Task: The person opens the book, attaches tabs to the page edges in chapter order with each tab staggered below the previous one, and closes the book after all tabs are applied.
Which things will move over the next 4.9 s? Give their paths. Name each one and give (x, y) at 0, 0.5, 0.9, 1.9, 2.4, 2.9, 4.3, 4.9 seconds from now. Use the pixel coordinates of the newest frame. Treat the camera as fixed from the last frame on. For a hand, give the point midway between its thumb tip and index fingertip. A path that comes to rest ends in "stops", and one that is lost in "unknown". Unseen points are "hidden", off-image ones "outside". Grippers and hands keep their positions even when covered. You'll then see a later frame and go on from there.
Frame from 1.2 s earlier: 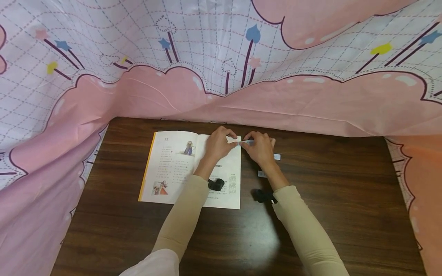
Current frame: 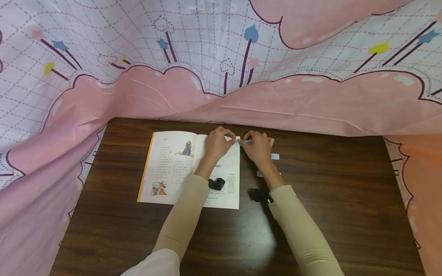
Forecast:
left hand: (238, 139) (238, 141) (238, 143) (231, 147) (228, 149) (226, 152) (234, 164) (240, 168)
right hand: (244, 141) (244, 143) (244, 144) (251, 143) (255, 146) (260, 149) (267, 162) (266, 170)

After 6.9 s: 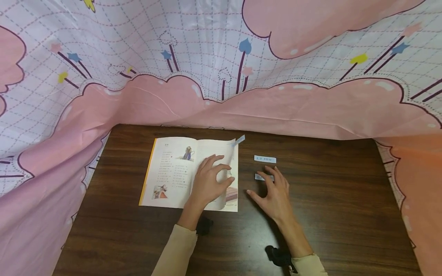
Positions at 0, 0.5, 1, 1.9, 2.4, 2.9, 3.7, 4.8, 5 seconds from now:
light blue index tab: (239, 140) (220, 135) (208, 133) (186, 135) (177, 130) (170, 132) (153, 137) (149, 144) (149, 144)
left hand: (235, 173) (221, 170) (211, 170) (200, 173) (194, 174) (188, 174) (188, 177) (189, 182) (190, 183)
right hand: (256, 182) (238, 189) (226, 191) (214, 188) (217, 189) (218, 189) (217, 189) (201, 183) (198, 179)

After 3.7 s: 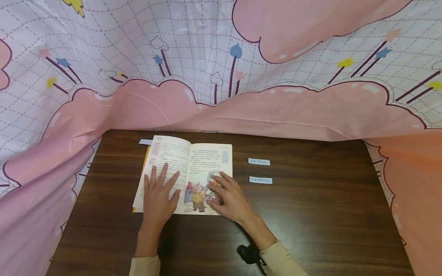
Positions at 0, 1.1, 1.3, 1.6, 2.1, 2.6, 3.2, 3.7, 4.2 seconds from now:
right hand: (211, 193) (195, 187) (192, 183) (190, 181) (189, 180) (187, 173) unknown

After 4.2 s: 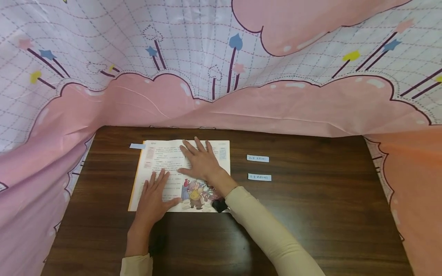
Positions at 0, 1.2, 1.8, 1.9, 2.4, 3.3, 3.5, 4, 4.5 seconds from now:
left hand: (178, 186) (179, 186) (183, 182) (184, 181) (187, 176) (193, 172) (194, 171) (199, 170) (201, 171)

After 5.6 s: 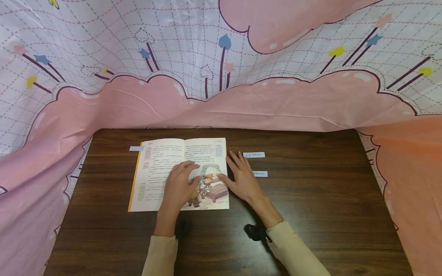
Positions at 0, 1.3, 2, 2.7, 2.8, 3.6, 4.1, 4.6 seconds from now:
left hand: (204, 171) (215, 167) (219, 165) (219, 167) (219, 167) (193, 170) (179, 169) (176, 168)

